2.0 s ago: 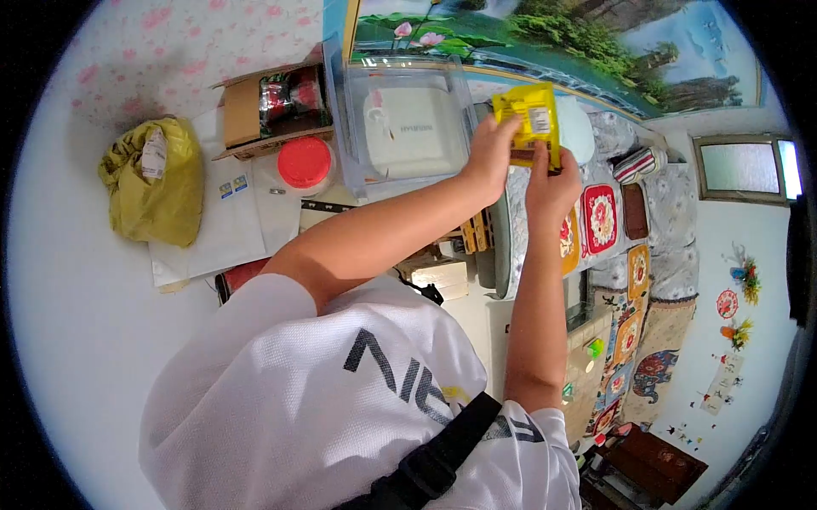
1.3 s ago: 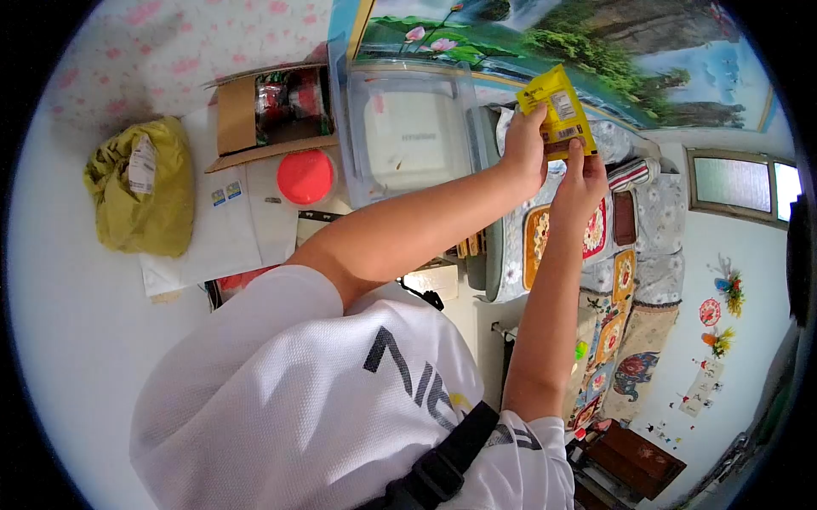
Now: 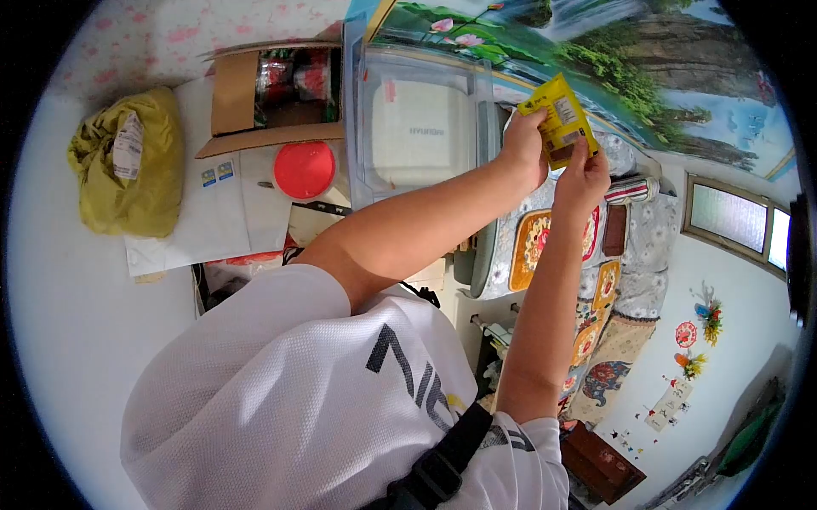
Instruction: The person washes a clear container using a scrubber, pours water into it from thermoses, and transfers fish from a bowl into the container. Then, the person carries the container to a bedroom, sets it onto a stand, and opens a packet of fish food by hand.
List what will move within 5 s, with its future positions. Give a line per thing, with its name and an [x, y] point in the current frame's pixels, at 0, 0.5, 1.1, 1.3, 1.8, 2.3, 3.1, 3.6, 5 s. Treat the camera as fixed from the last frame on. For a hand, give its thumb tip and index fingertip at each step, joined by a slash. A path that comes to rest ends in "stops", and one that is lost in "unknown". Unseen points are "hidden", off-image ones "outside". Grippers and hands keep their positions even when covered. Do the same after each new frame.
yellow fish food packet: [560, 120] [563, 119] [563, 125] [565, 133] [564, 139] [567, 145] [569, 159] [566, 171] [575, 175]
left hand: [540, 107]/[553, 107] [545, 107]/[557, 109] [545, 111]/[559, 117] [545, 118]/[561, 124] [541, 126]/[559, 132] [549, 132]/[560, 139] [552, 147]/[557, 154] [548, 160]/[553, 166] [559, 158]/[563, 159]
right hand: [584, 137]/[576, 134] [575, 136]/[574, 133] [577, 145]/[579, 140] [570, 149]/[573, 144] [566, 153]/[566, 152] [574, 158]/[570, 153] [576, 172]/[570, 169] [573, 187]/[568, 182] [578, 194]/[590, 173]

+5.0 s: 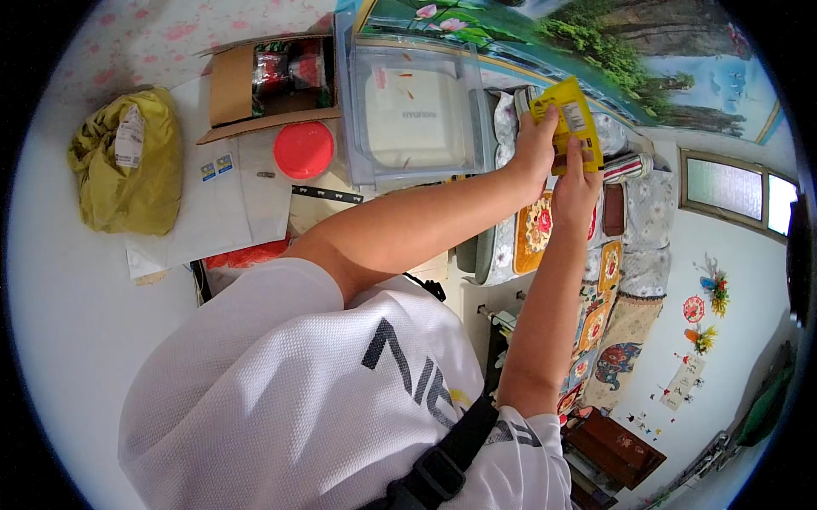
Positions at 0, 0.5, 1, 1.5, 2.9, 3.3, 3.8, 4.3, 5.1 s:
yellow fish food packet: [568, 124] [567, 125] [569, 128] [523, 129] [454, 103] [446, 100] [455, 102] [467, 98] [526, 110]
left hand: [550, 107]/[555, 112] [549, 109]/[555, 115] [562, 117]/[549, 110] [517, 114]/[509, 116] [437, 108]/[433, 97] [434, 103]/[432, 94] [440, 103]/[436, 90] [454, 85]/[446, 83] [514, 89]/[518, 71]
right hand: [573, 140]/[582, 123] [571, 142]/[572, 128] [573, 151]/[574, 144] [525, 145]/[526, 142] [457, 104]/[470, 101] [456, 104]/[473, 89] [465, 102]/[489, 91] [472, 101]/[493, 88] [535, 108]/[538, 105]

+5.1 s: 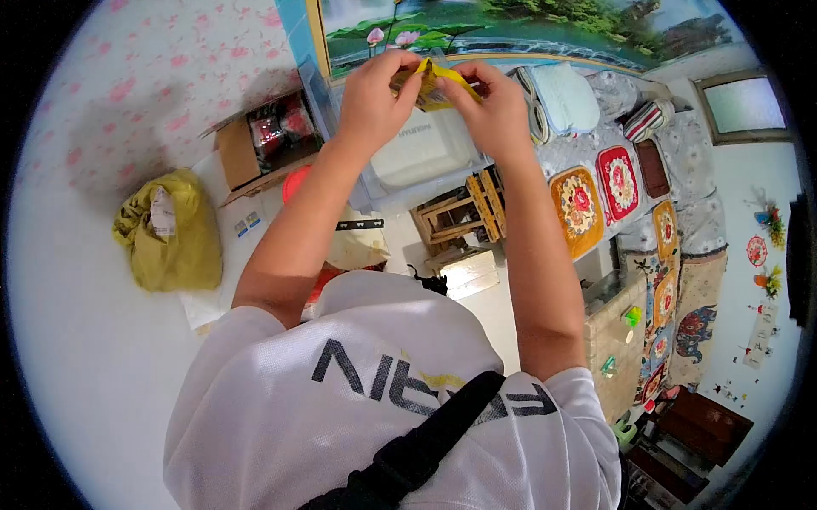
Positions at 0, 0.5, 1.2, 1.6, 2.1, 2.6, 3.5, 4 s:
yellow fish food packet: [440, 87] [483, 287] [449, 343] [423, 334] [406, 343] [416, 336] [458, 373] [462, 365]
small metal clip: [289, 221] [289, 221] [289, 221] [289, 221] [294, 220] [361, 302] [444, 371] [470, 334]
left hand: [419, 74]/[416, 57] [481, 278]/[475, 266] [435, 335]/[432, 327] [292, 250]/[288, 242] [284, 223]/[287, 219] [353, 307]/[354, 297] [436, 376]/[441, 369] [459, 353]/[455, 344]
right hand: [444, 81]/[452, 77] [492, 272]/[504, 260] [449, 336]/[450, 328] [421, 325]/[425, 315] [403, 337]/[408, 329] [414, 329]/[419, 321] [453, 369]/[455, 359] [470, 351]/[472, 340]

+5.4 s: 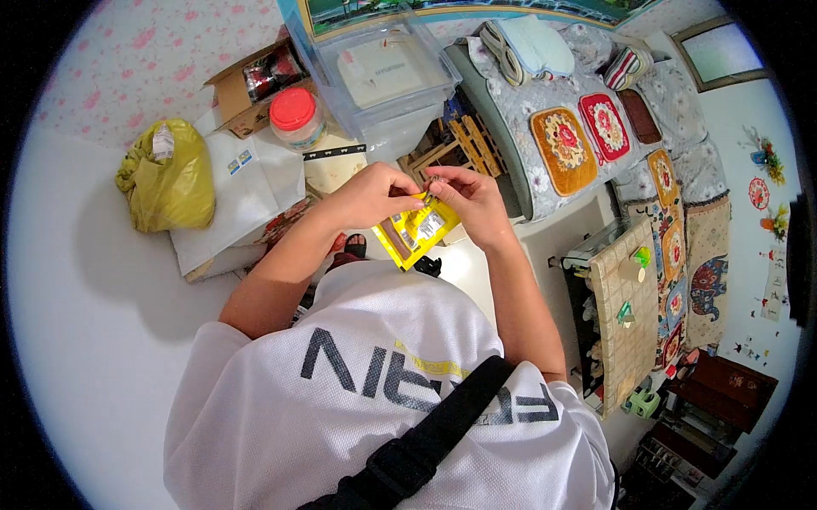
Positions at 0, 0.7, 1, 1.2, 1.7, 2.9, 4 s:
yellow fish food packet: [416, 228] [412, 219] [412, 219] [411, 219] [344, 218] [270, 149] hidden
small metal clip: [426, 191] [423, 192] [421, 193] [420, 192] hidden [257, 140] hidden
left hand: [414, 206]/[413, 203] [413, 204]/[409, 199] [412, 204]/[408, 198] [410, 204]/[409, 199] [341, 210]/[342, 208] [301, 196]/[304, 201] [569, 320]/[564, 318]
right hand: [433, 187]/[427, 175] [429, 184]/[427, 170] [427, 183]/[424, 171] [427, 182]/[423, 170] [417, 202]/[419, 199] [397, 225]/[400, 224] [577, 344]/[570, 341]

